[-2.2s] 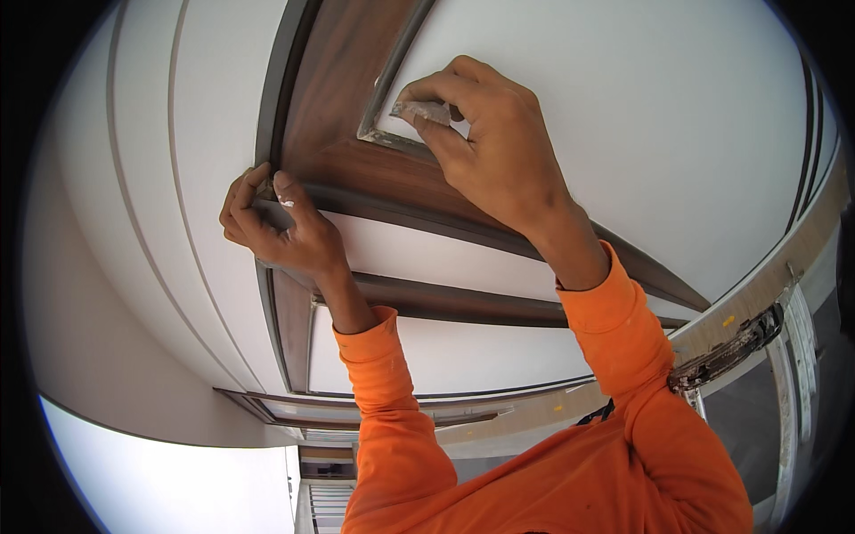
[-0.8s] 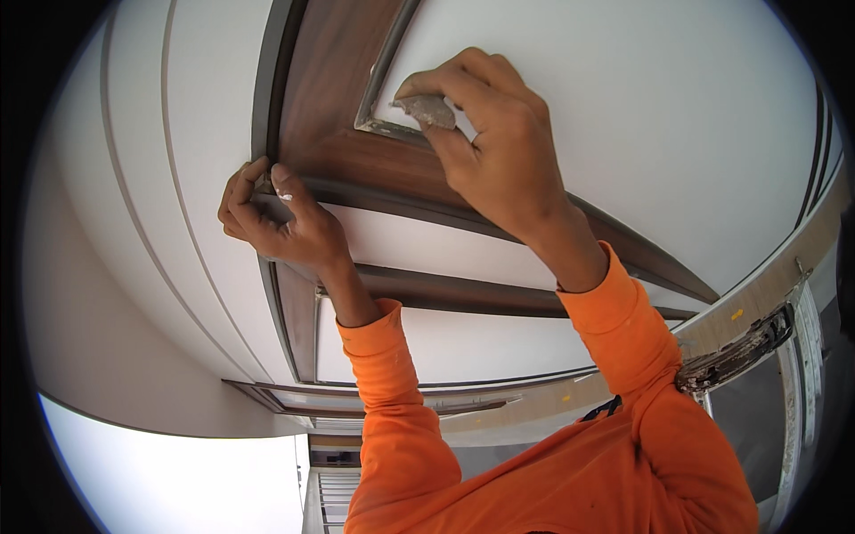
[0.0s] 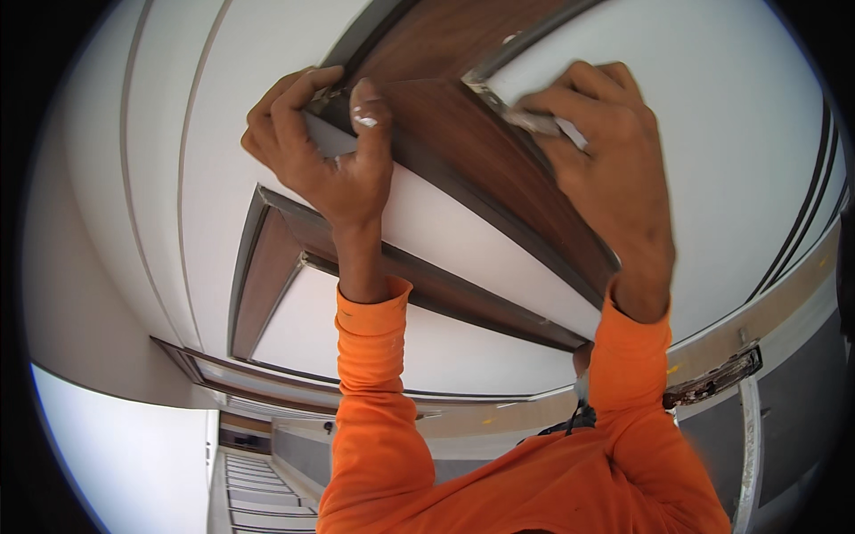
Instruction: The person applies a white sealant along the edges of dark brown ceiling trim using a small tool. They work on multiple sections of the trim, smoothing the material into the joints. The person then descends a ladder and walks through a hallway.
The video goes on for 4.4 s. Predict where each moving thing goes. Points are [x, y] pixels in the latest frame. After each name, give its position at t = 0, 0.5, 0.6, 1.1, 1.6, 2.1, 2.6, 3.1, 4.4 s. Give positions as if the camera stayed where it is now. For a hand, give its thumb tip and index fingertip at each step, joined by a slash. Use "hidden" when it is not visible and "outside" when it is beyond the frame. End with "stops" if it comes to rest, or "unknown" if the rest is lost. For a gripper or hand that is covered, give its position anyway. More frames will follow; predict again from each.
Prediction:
small flat gray smoothing tool: [533, 121] [571, 87] [547, 99] [537, 93] [512, 87] [540, 75] [583, 98] [547, 60] [542, 71]
left hand: [374, 85]/[339, 75] [389, 77]/[352, 70] [390, 68]/[352, 61] [395, 66]/[356, 58] [389, 65]/[345, 60] [397, 60]/[360, 49] [387, 54]/[358, 52] [383, 45]/[358, 44] [369, 57]/[348, 60]
right hand: [540, 121]/[529, 103] [558, 94]/[535, 68] [534, 94]/[506, 68] [540, 96]/[505, 77] [528, 79]/[483, 65] [562, 61]/[495, 57] [600, 71]/[547, 72] [553, 46]/[494, 40] [525, 87]/[535, 74]

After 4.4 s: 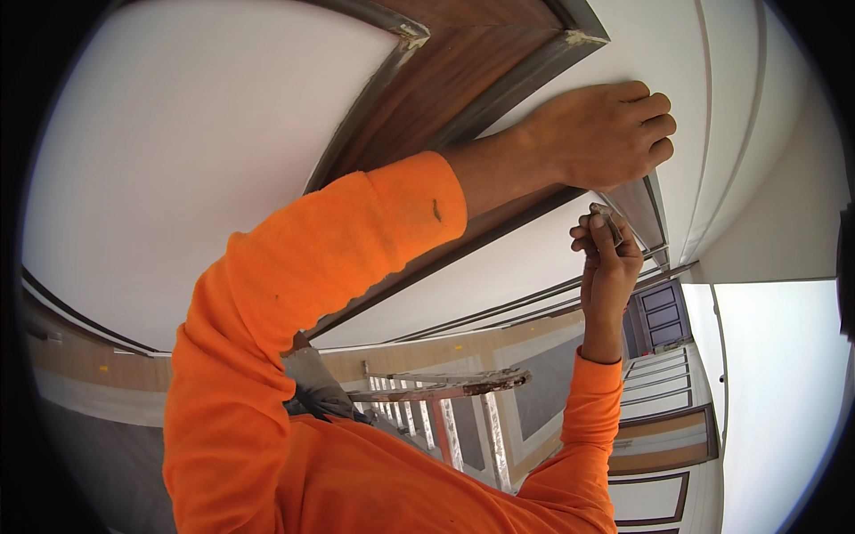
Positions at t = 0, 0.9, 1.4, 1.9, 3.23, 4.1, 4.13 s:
small flat gray smoothing tool: [609, 224] [598, 210] [599, 215] [594, 213] [570, 221] [587, 216] [586, 214]
right hand: [599, 218]/[592, 208] [600, 206]/[603, 184] [607, 215]/[602, 188] [601, 209]/[599, 186] [587, 215]/[579, 192] [596, 210]/[589, 190] [593, 210]/[587, 190]

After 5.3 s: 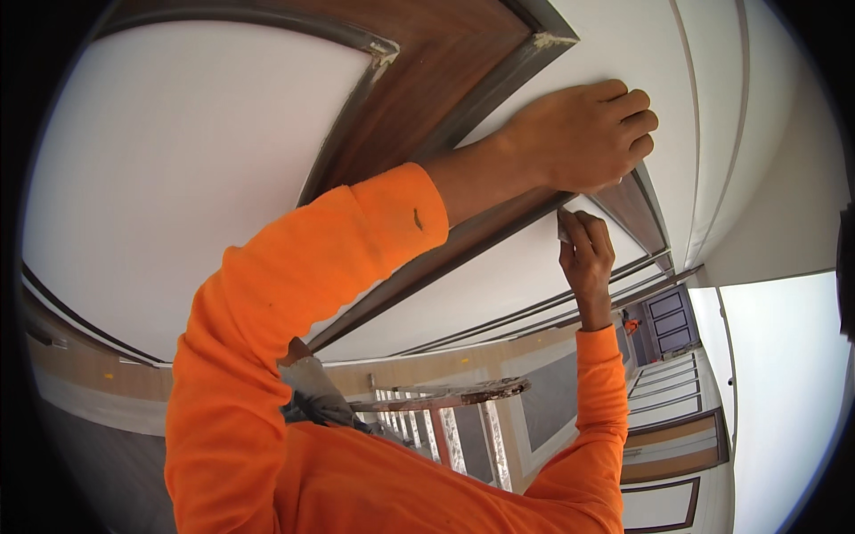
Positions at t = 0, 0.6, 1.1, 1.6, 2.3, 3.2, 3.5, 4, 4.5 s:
small flat gray smoothing tool: [564, 228] [559, 226] [546, 224] [571, 220] [606, 354] hidden hidden [460, 447] [459, 452]
left hand: [613, 160]/[621, 140] [603, 156]/[616, 141] [598, 158]/[617, 143] [596, 154]/[619, 143] [564, 192]/[599, 159] [342, 311]/[370, 299] [323, 319]/[354, 307] [297, 306]/[287, 306] [297, 300]/[289, 309]
right hand: [574, 225]/[572, 210] [563, 223]/[566, 202] [552, 224]/[560, 204] [563, 220]/[571, 202] [598, 355]/[601, 343] [481, 448]/[486, 444] [469, 450]/[474, 446] [457, 451]/[461, 446] [456, 453]/[461, 446]

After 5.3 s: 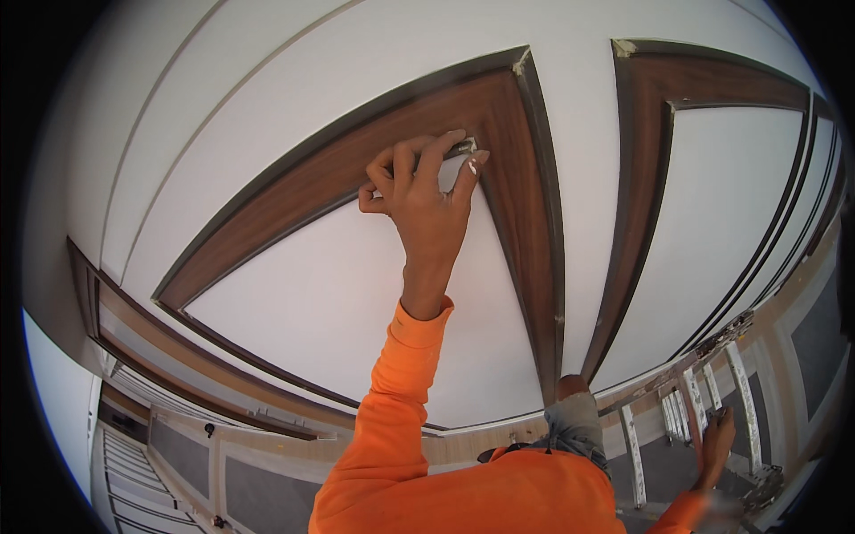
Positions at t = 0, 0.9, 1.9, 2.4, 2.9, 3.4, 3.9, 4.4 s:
small flat gray smoothing tool: hidden [712, 413] [705, 411] [745, 301] [653, 79] [651, 77] [646, 79] [684, 83]
left hand: [476, 153]/[461, 145] [524, 104]/[520, 62] [595, 29]/[591, 22] [486, 42]/[475, 39] [469, 61]/[449, 60] [474, 60]/[449, 60] [473, 59]/[451, 58] [463, 58]/[448, 55]
right hand: [716, 420]/[724, 409] [710, 419]/[713, 414] [701, 418]/[704, 410] [730, 287]/[738, 278] [633, 67]/[636, 60] [632, 55]/[637, 51] [635, 59]/[639, 55] [671, 62]/[676, 60]

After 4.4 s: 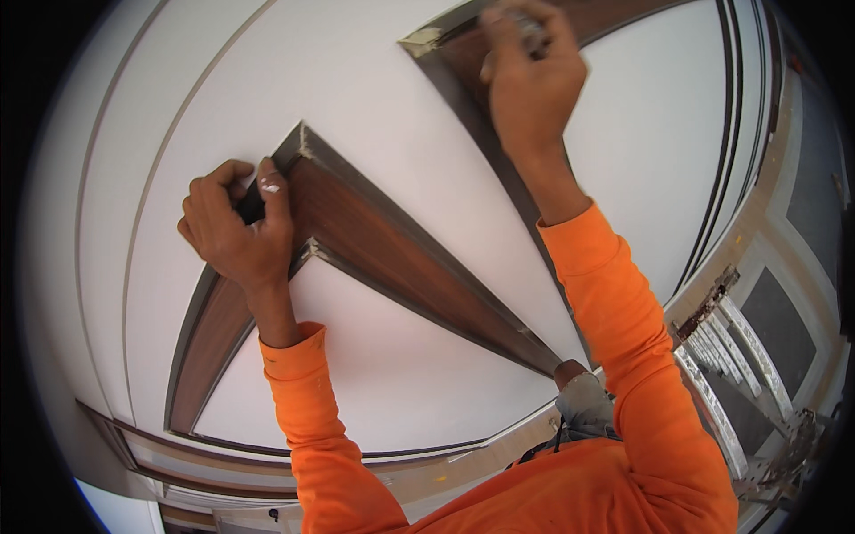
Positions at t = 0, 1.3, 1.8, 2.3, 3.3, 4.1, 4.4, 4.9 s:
small flat gray smoothing tool: [529, 33] hidden hidden hidden [702, 343] [701, 342] [703, 338] [710, 338]
left hand: [268, 159]/[251, 168] [217, 164]/[218, 188] [237, 167]/[237, 186] [257, 169]/[262, 173] [632, 73]/[620, 29] [531, 151]/[501, 127] [546, 26]/outside [574, 98]/[536, 27]

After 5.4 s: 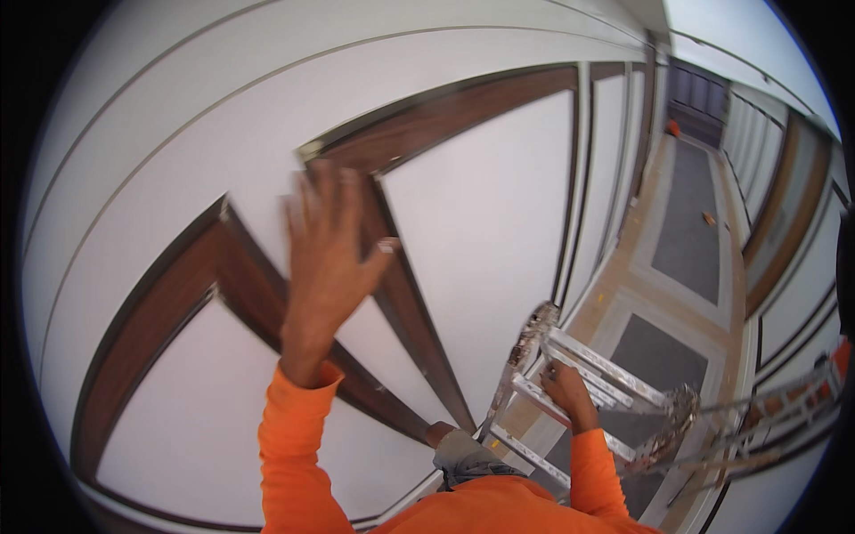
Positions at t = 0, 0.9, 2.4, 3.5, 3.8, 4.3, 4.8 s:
small flat gray smoothing tool: [549, 370] [553, 373] [615, 408] hidden hidden hidden hidden
left hand: [388, 249]/[356, 181] [558, 322]/[565, 290] [550, 310]/[564, 308] [586, 389]/[571, 387] [580, 386]/[564, 383] [588, 362]/[585, 337] unknown
right hand: [546, 376]/[549, 371] [552, 381]/[553, 376] [607, 410]/[616, 403] [558, 449]/[563, 444] [545, 445]/[549, 441] [548, 441]/[551, 440] [549, 440]/[552, 440]

